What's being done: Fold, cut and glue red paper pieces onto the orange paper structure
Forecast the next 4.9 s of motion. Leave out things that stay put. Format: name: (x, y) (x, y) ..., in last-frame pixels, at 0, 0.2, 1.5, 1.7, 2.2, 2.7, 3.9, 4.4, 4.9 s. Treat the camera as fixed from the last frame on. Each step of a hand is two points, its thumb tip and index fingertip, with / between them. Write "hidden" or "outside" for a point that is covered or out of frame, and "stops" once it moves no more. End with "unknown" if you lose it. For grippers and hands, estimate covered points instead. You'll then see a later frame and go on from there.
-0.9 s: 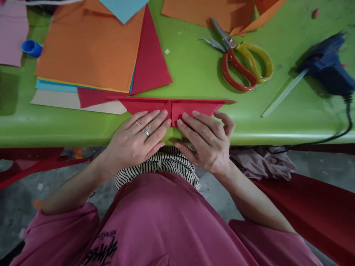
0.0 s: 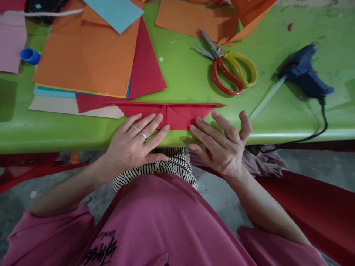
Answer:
folded red paper piece: (167, 115) (167, 114) (166, 115) (166, 115) (163, 116) (176, 114) (173, 115) (173, 117) (171, 121)
left hand: (166, 155)/(170, 127) (166, 154)/(169, 128) (162, 152)/(164, 129) (161, 152)/(164, 129) (141, 147)/(145, 126) (159, 120)/(166, 105) (160, 121)/(170, 116) (170, 114)/(168, 113) (176, 112)/(175, 110)
right hand: (188, 145)/(189, 126) (177, 149)/(177, 122) (168, 144)/(167, 124) (166, 144)/(163, 126) (163, 145)/(164, 126) (180, 126)/(182, 101) (181, 133)/(178, 121) (182, 126)/(177, 121) (185, 120)/(180, 117)

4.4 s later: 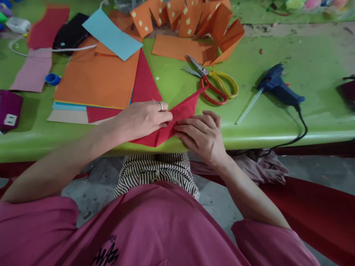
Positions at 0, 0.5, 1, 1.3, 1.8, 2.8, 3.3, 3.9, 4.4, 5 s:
folded red paper piece: (169, 125) (168, 128) (169, 127) (170, 128) (172, 124) (174, 120) (175, 120) (177, 121) (178, 121) (178, 117)
left hand: (166, 122)/(164, 121) (171, 120)/(170, 118) (173, 121)/(169, 120) (172, 118)/(170, 122) (161, 120)/(172, 121) (160, 123)/(177, 120) (160, 125)/(177, 123) (160, 125)/(178, 124) (162, 126)/(176, 123) (167, 131)/(178, 118)
right hand: (177, 132)/(172, 128) (179, 127)/(175, 125) (180, 126)/(177, 126) (181, 127)/(177, 125) (185, 125)/(184, 127) (188, 122)/(188, 124) (188, 125)/(187, 129) (196, 130)/(184, 124) (189, 136)/(182, 126) (200, 131)/(197, 123)

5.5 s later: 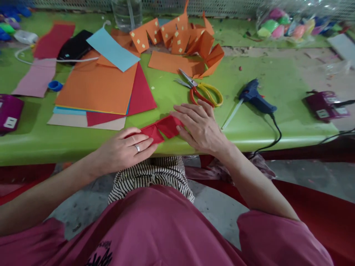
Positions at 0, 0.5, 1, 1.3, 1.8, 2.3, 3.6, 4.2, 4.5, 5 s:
folded red paper piece: (159, 129) (165, 117) (161, 121) (161, 123) (161, 120) (159, 119) (164, 119) (159, 122) stops
left hand: (144, 148)/(156, 146) (138, 127)/(151, 123) (147, 125)/(155, 123) (151, 124)/(154, 124) (152, 121)/(152, 126) (152, 124)/(151, 123) (145, 130)/(154, 125) (152, 127)/(151, 120) (154, 122)/(153, 119) (149, 117)/(151, 119)
right hand: (177, 127)/(168, 114) (181, 124)/(181, 117) (172, 123)/(164, 118) (164, 124)/(161, 124) (164, 122)/(162, 124) (159, 121)/(158, 124) (164, 111)/(161, 114) (158, 119)/(160, 120) (158, 118)/(160, 120) (161, 117)/(162, 119)

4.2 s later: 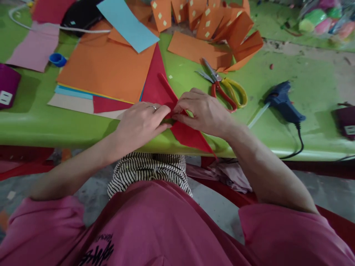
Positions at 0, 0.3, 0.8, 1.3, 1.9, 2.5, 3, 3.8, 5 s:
left hand: (165, 122)/(164, 113) (168, 117)/(167, 114) (163, 111)/(164, 113) (162, 109)/(161, 110) (159, 108)/(164, 104) (153, 119)/(170, 112) (154, 120)/(165, 115) (146, 120)/(165, 114) (152, 107)/(162, 103)
right hand: (174, 114)/(174, 116) (173, 113)/(174, 115) (176, 112)/(176, 114) (174, 111)/(174, 113) (175, 111)/(177, 114) (176, 108)/(176, 113) (175, 111)/(179, 113) (175, 113)/(180, 108) (190, 124)/(194, 121)

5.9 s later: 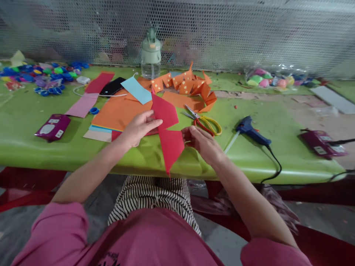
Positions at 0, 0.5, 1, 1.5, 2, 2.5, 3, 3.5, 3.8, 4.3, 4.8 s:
folded red paper piece: (167, 130) (168, 130) (172, 127) (165, 137) (175, 143) (176, 142) (178, 141) stops
left hand: (164, 120)/(165, 117) (175, 123)/(177, 124) (176, 120)/(180, 119) (169, 162)/(172, 151) (165, 161)/(170, 157) (169, 160)/(167, 159) (166, 152)/(169, 144) (168, 151)/(168, 147) (170, 151)/(173, 148) (169, 151)/(175, 145) (171, 151)/(176, 139)
right hand: (187, 126)/(182, 132) (200, 120)/(203, 111) (195, 125)/(191, 126) (176, 170)/(171, 161) (180, 167)/(175, 161) (178, 165)/(179, 161) (181, 161)/(179, 158) (181, 163)/(174, 159) (180, 164)/(175, 161) (185, 144)/(184, 139) unknown

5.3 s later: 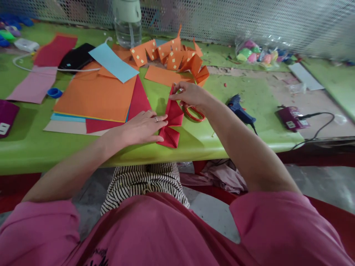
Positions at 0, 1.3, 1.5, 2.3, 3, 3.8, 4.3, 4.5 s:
folded red paper piece: (172, 124) (169, 126) (169, 128) (171, 127) (171, 127) (171, 121) (163, 96) (160, 96)
left hand: (162, 138)/(166, 124) (164, 138)/(163, 118) (163, 139)/(162, 113) (163, 138)/(167, 123) (163, 139)/(166, 123) (161, 132)/(161, 106) (165, 115)/(158, 112) (162, 115)/(154, 114)
right hand: (168, 99)/(174, 95) (171, 113)/(166, 113) (171, 116)/(165, 114) (182, 115)/(176, 115) (180, 112)/(177, 114) (171, 103)/(175, 104) (167, 124)/(168, 118) (164, 122)/(167, 124)

